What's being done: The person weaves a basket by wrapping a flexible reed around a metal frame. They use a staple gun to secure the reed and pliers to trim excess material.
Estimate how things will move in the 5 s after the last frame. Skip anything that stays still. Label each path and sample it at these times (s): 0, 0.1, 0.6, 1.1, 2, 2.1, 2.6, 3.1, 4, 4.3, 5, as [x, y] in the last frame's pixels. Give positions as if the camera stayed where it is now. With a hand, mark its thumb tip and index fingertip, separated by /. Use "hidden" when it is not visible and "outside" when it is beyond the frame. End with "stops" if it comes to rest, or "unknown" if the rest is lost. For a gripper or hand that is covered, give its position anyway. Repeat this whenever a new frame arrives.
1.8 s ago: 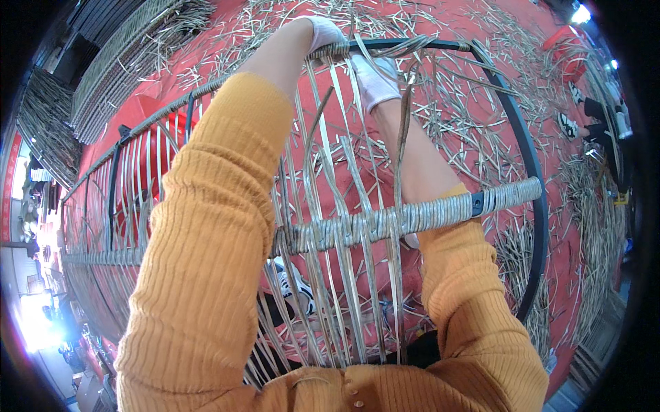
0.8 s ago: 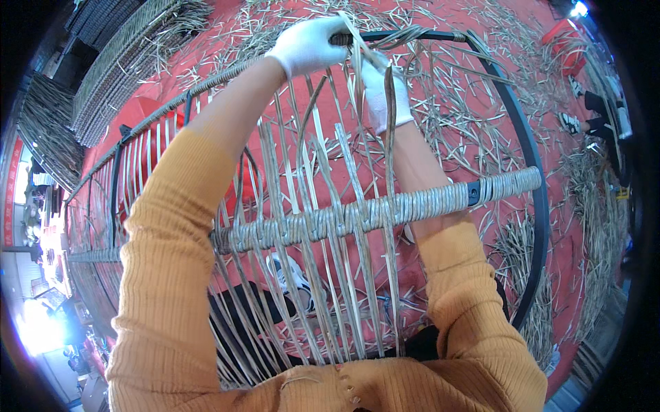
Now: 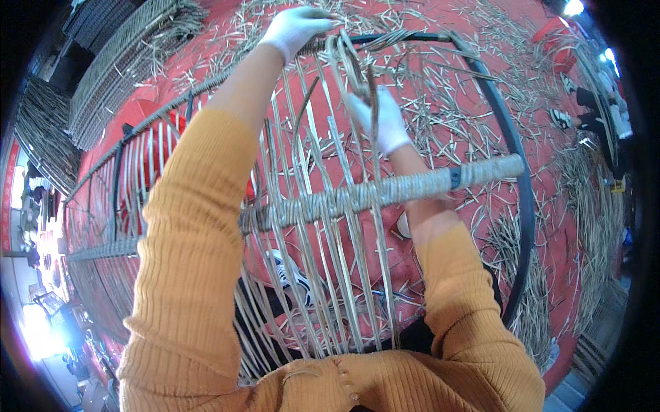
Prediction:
black pneumatic staple gun: hidden hidden [480, 383] [480, 383] [480, 383] [480, 383] hidden hidden [501, 337] [555, 374] [393, 385]
metal frame with woven reeds: [289, 213] [289, 213] [289, 213] [289, 213] [259, 217] [253, 219] [258, 229] [254, 220] [247, 221] [244, 218] [239, 219]
flexible reed strip: [349, 72] [351, 76] [410, 241] [403, 279] [420, 338] [435, 313] [406, 264] [402, 266] [414, 267] [418, 269] [425, 268]
left hand: [332, 25]/[333, 19] [306, 30]/[312, 23] [411, 292]/[411, 288] [409, 343]/[413, 335] [377, 161]/[375, 151] [380, 164]/[376, 155] [390, 175]/[383, 165] [400, 175]/[388, 178] [409, 156]/[403, 145] [411, 158]/[404, 149] [414, 158]/[407, 150]
right hand: [348, 96]/[352, 94] [360, 118]/[364, 112] [435, 316]/[429, 315] [414, 356]/[406, 354] [424, 355]/[413, 360] [428, 277]/[414, 282] [389, 116]/[377, 126] [401, 207]/[406, 204] [487, 337]/[502, 330] [566, 328]/[567, 321] [489, 249]/[483, 239]

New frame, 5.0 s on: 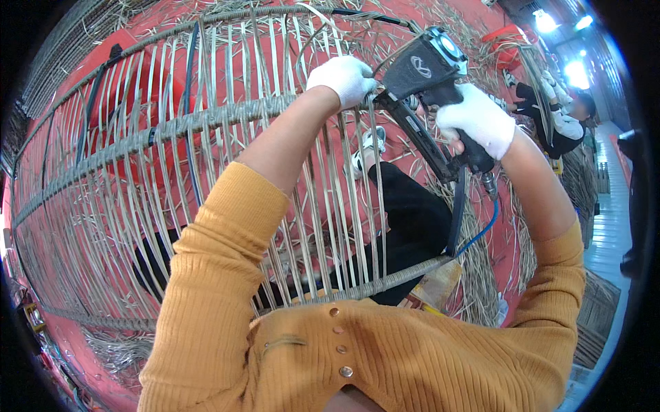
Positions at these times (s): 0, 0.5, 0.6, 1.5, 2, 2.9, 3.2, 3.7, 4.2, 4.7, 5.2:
black pneumatic staple gun: [433, 93] [507, 248] [479, 271] hidden hidden hidden hidden hidden hidden hidden hidden
metal frame with woven reeds: [232, 113] [258, 106] [257, 105] [301, 98] stops
flexible reed strip: [378, 185] [361, 183] stops
flexible reed strip: hidden hidden hidden [332, 80] [331, 25] [344, 13] [331, 22] [325, 83] [329, 26] [347, 19] [341, 48]
left hand: [374, 84]/[366, 81] [363, 82]/[351, 79] [357, 84]/[349, 78] [315, 29]/[323, 11] [334, 6]/[320, 7] [333, 14]/[333, 9] [322, 2]/[311, 6] [320, 13]/[328, 7] [330, 11]/[326, 9] [339, 1]/outside [336, 9]/[333, 7]
right hand: [439, 121]/[433, 120] [504, 258]/[504, 255] [474, 280]/[476, 272] [347, 187]/[344, 182] [326, 16]/[322, 20] [340, 22]/[329, 23] [332, 13]/[326, 11] [339, 157]/[337, 150] [331, 41]/[331, 35] [346, 17]/[336, 17] [346, 90]/[346, 90]

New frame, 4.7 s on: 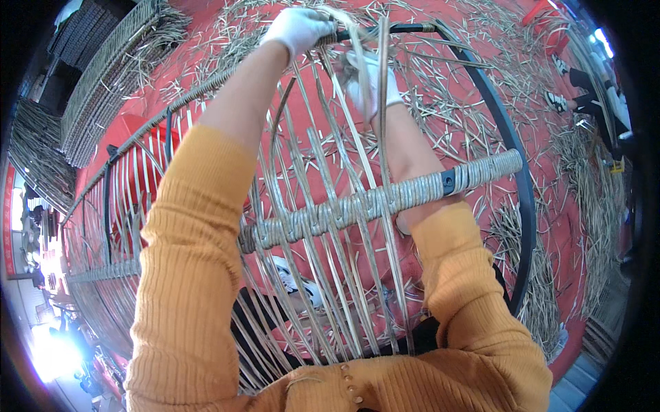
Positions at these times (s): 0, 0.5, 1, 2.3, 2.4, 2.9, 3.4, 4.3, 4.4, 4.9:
black pneumatic staple gun: hidden hidden [475, 403] [475, 403] [475, 403] [475, 403] [475, 403] [475, 403] [475, 403] [488, 329]
metal frame with woven reeds: [294, 226] [294, 226] [294, 226] [244, 226] [244, 227] [249, 226] [251, 237] [242, 220] [239, 220] [245, 231]
flexible reed strip: [356, 46] [355, 90] [404, 242] [397, 242] [398, 241] [458, 315] [417, 270] [413, 263] [415, 265] [419, 277]
left hand: [336, 25]/[333, 22] [328, 43]/[327, 38] [416, 308]/[415, 302] [395, 172]/[389, 145] [395, 176]/[389, 150] [387, 168]/[380, 158] [402, 185]/[392, 175] [415, 188]/[389, 171] [414, 185]/[393, 164] [420, 201]/[416, 181]
right hand: [351, 45]/[339, 49] [374, 149]/[376, 148] [447, 342]/[452, 340] [418, 362]/[411, 371] [417, 363]/[410, 371] [461, 309]/[454, 325] [384, 115]/[382, 129] [539, 256]/[547, 221] [550, 291]/[551, 275] [473, 323]/[503, 313]

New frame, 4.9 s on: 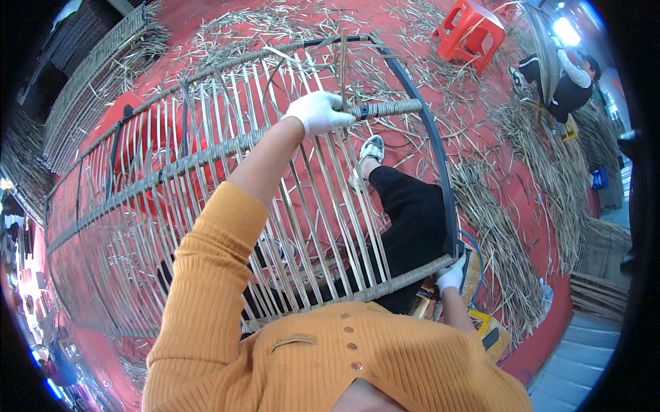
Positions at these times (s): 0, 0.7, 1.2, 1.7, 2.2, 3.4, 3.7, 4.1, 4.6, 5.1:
black pneumatic staple gun: [454, 260] [360, 89] [332, 81] [484, 165] [455, 269] hidden hidden hidden hidden hidden
metal frame with woven reeds: [232, 147] [241, 145] [236, 148] [242, 143] [238, 141] [271, 141] stops
flexible reed strip: hidden hidden hidden hidden hidden [296, 53] [292, 47] [301, 49] [298, 58] [318, 122]
left hand: [349, 118]/[347, 113] [342, 98]/[341, 99] [343, 98]/[341, 99] [336, 93]/[333, 92] [327, 107]/[330, 104] [296, 40]/[287, 46] [298, 47]/[298, 38] [301, 37]/[301, 43] stops
right hand: [440, 265]/[467, 251] [398, 113]/[397, 116] [390, 104]/[390, 107] [498, 186]/[497, 180] [449, 270]/[458, 260] [292, 45]/[292, 48] [304, 56]/[299, 59] [301, 48]/[294, 45] [306, 71]/[308, 64] [352, 221]/[356, 216]

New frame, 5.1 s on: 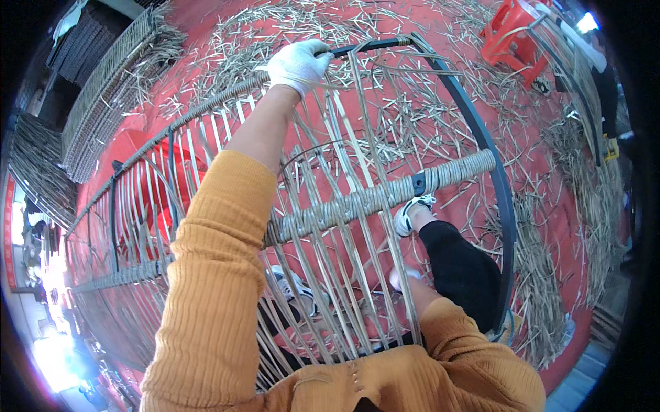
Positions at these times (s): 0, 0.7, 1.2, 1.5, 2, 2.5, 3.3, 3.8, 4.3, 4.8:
flexible reed strip: [356, 160] [345, 55] [341, 75] [341, 55] [354, 69] [347, 67] [346, 60] [352, 68] [339, 59] [357, 138]
left hand: [330, 56]/[326, 51] [334, 45]/[329, 43] [336, 56]/[336, 46] [332, 47]/[335, 45] [349, 67]/[355, 65] [327, 55]/[336, 47] [341, 45]/[341, 44] [336, 51]/[337, 41] [342, 55]/[338, 45] [328, 55]/[340, 45]
right hand: [390, 264]/[394, 256] [349, 62]/[342, 64] [336, 67]/[335, 68] [361, 58]/[347, 59] [348, 71]/[348, 63] [348, 63]/[340, 67] [347, 60]/[340, 59] [354, 66]/[351, 67] [341, 65]/[336, 68] [376, 174]/[373, 170]

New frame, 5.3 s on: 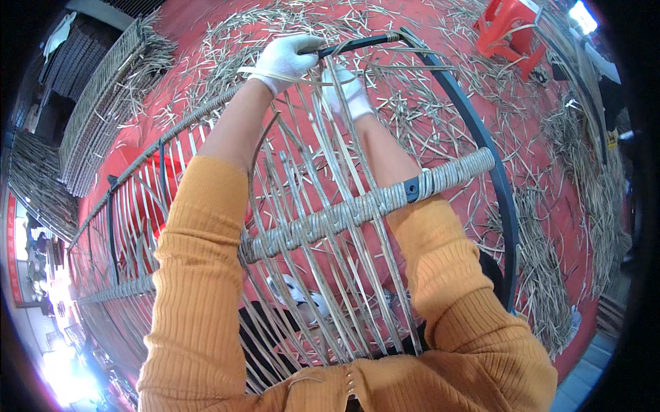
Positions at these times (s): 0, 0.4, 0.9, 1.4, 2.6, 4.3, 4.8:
metal frame with woven reeds: [284, 237] [284, 237] [284, 237] [284, 237] [247, 248] [248, 236] [246, 233]
flexible reed strip: [322, 80] [327, 67] [325, 64] [348, 108] [422, 272] [420, 290] [418, 286]
left hand: [314, 56]/[324, 41] [321, 63]/[317, 49] [311, 49]/[317, 48] [307, 65]/[301, 49] [407, 188]/[381, 175] [380, 180]/[369, 169] [394, 174]/[379, 175]
right hand: [321, 77]/[319, 75] [337, 66]/[327, 65] [324, 61]/[322, 61] [366, 144]/[361, 148] [436, 356]/[430, 355] [376, 115]/[373, 128] [394, 195]/[389, 155]

